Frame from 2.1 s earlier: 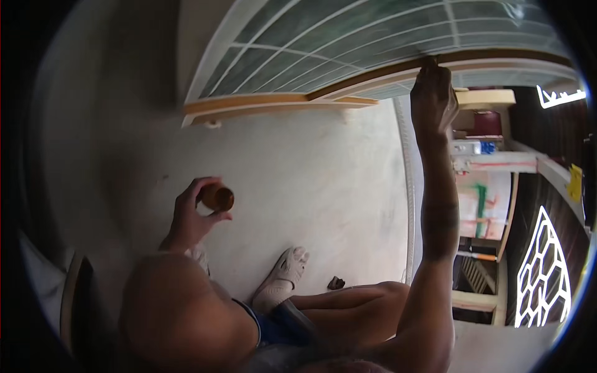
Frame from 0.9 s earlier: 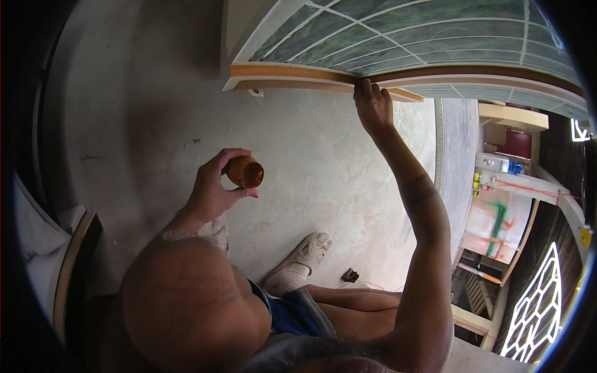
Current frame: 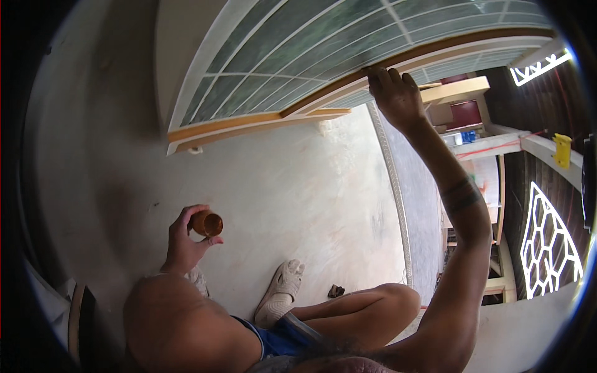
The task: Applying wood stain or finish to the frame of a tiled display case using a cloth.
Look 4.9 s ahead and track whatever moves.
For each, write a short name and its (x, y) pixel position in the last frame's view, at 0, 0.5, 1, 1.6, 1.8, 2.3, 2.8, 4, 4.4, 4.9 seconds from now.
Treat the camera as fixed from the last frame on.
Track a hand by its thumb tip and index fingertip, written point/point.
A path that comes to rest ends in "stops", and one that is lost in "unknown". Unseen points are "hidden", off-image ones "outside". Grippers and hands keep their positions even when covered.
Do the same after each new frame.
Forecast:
small cup of wood stain: (207, 223) (214, 223) (215, 221) (214, 223) (204, 225) (207, 222) (171, 227) (162, 236) (158, 239) (203, 217)
small stain-soaked cloth: (370, 72) (479, 40) hidden (410, 150) (348, 225) (305, 222) (282, 122) (159, 159) (185, 187) (246, 198)
left hand: (223, 242)/(206, 210) (227, 242)/(211, 210) (228, 242)/(213, 209) (226, 240)/(213, 209) (219, 241)/(203, 209) (221, 241)/(206, 208) (190, 244)/(167, 212) (180, 251)/(157, 222) (176, 253)/(152, 224) (215, 237)/(202, 201)
right hand: (377, 85)/(374, 76) (480, 53)/(478, 39) (548, 47)/(548, 42) (420, 159)/(415, 157) (354, 227)/(349, 226) (308, 224)/(307, 220) (283, 125)/(283, 120) (168, 170)/(157, 159) (188, 193)/(181, 185) (250, 202)/(245, 198)

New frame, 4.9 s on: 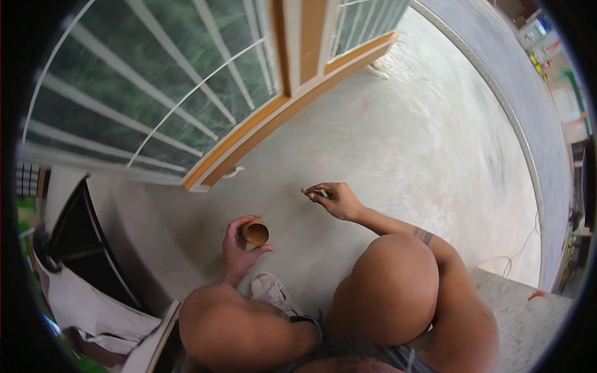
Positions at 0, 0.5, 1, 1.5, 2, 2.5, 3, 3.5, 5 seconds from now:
small cup of wood stain: (255, 233) (354, 168) (533, 257) (532, 148) (492, 75) (472, 106) (430, 128) (416, 132) (405, 131)
small stain-soaked cloth: (309, 193) (383, 227) (429, 300) (454, 224) (389, 118) (318, 110) (318, 97) (291, 117) (314, 102)
left hand: (273, 248)/(250, 218) (370, 217)/(361, 142) (534, 301)/(533, 228) (546, 188)/(525, 127) (523, 112)/(482, 63) (520, 149)/(419, 82) (492, 204)/(392, 96) (481, 211)/(379, 99) (474, 208)/(364, 98)
right hand: (312, 196)/(309, 192) (382, 230)/(381, 228) (426, 303)/(427, 300) (459, 215)/(446, 220) (390, 115)/(381, 119) (314, 106)/(316, 111) (316, 95)/(317, 98) (291, 114)/(295, 118) (310, 102)/(310, 102)

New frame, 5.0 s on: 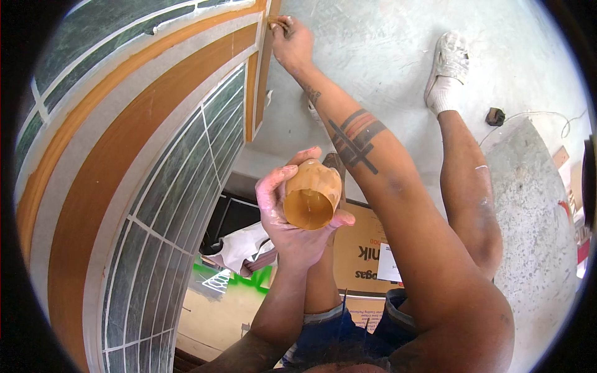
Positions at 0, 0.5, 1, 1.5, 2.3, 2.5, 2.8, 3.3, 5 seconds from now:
small cup of wood stain: (312, 196) (311, 195) (308, 193) (311, 190) (410, 153) (511, 71) hidden hidden hidden
small stain-soaked cloth: (276, 21) (280, 13) (269, 44) (273, 25) (381, 16) outside outside outside outside
left hand: (358, 228)/(287, 166) (356, 228)/(286, 165) (354, 224)/(286, 164) (357, 222)/(290, 160) (466, 202)/(385, 102) (564, 150)/outside unknown
right hand: (272, 27)/(273, 23) (277, 17)/(280, 12) (268, 46)/(270, 40) (270, 29)/(273, 23) (376, 15)/(379, 12) outside outside outside outside

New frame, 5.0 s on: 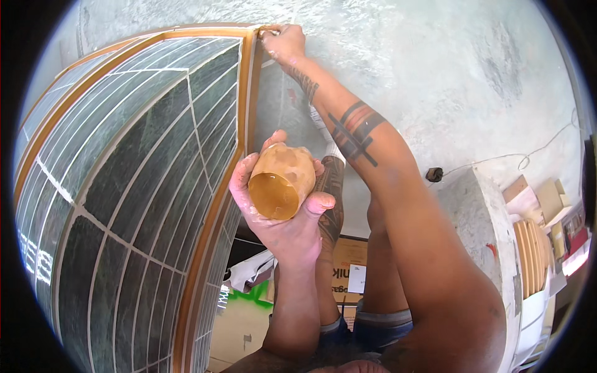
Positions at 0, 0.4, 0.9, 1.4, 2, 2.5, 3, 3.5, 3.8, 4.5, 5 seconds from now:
small cup of wood stain: (281, 183) (280, 177) (277, 175) (286, 174) (306, 168) (332, 191) (281, 194) (299, 193) (311, 190) (291, 194) (303, 189)
small stain-soaked cloth: (266, 31) (289, 24) (272, 25) (245, 34) (357, 45) (296, 36) (267, 29) (313, 21) (320, 31) (265, 29) (278, 22)
left hand: (340, 208)/(249, 154) (342, 205)/(245, 147) (339, 205)/(238, 145) (348, 203)/(250, 141) (369, 183)/(271, 137) (381, 207)/(295, 169) (334, 212)/(248, 175) (351, 210)/(268, 171) (361, 209)/(277, 168) (346, 213)/(259, 168) (355, 208)/(275, 166)
right hand: (264, 32)/(267, 29) (289, 28)/(289, 24) (269, 28)/(273, 24) (248, 36)/(247, 32) (359, 49)/(355, 45) (291, 41)/(290, 40) (269, 31)/(271, 28) (310, 24)/(308, 20) (318, 36)/(318, 33) (265, 30)/(268, 25) (280, 23)/(279, 17)

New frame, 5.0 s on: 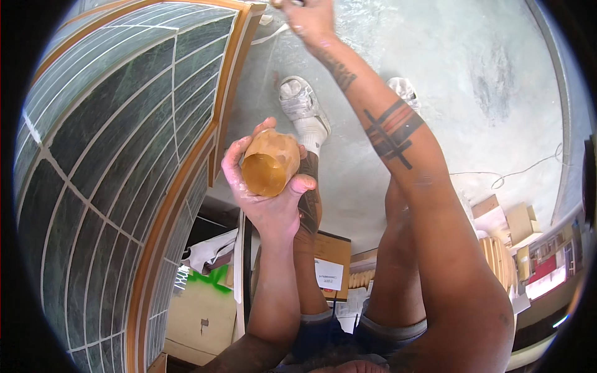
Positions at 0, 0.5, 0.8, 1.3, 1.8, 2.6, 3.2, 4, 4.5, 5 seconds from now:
small cup of wood stain: (271, 164) (273, 161) (264, 161) (269, 160) (291, 158) (440, 337) outside outside outside outside
small stain-soaked cloth: (279, 3) (311, 19) (275, 8) (259, 8) (396, 95) (474, 168) (508, 165) hidden hidden hidden
left hand: (321, 189)/(246, 138) (322, 189)/(249, 135) (314, 187)/(237, 133) (317, 189)/(243, 134) (342, 174)/(275, 131) (455, 339)/(464, 327) outside outside outside outside
right hand: (281, 4)/outside (307, 23)/(309, 19) (272, 9)/(275, 5) (257, 12)/(261, 7) (395, 97)/(397, 94) (471, 172)/(468, 164) (507, 161)/(504, 153) unknown

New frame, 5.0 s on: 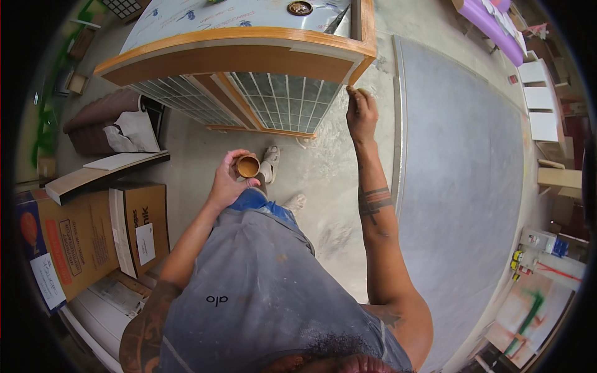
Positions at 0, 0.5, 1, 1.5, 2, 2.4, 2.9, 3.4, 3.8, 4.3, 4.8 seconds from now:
small stain-soaked cloth: (353, 91) (359, 93) (372, 67) (360, 86) (362, 87) (377, 67) (339, 113) (355, 98) (376, 67) (355, 95) (325, 228)
right hand: (352, 95)/(353, 93) (357, 98)/(361, 96) (368, 69)/(374, 68) (355, 84)/(361, 84) (360, 89)/(361, 89) (370, 65)/(374, 65) (337, 112)/(340, 113) (350, 100)/(352, 99) (368, 64)/(373, 64) (348, 92)/(352, 92) (317, 221)/(317, 224)

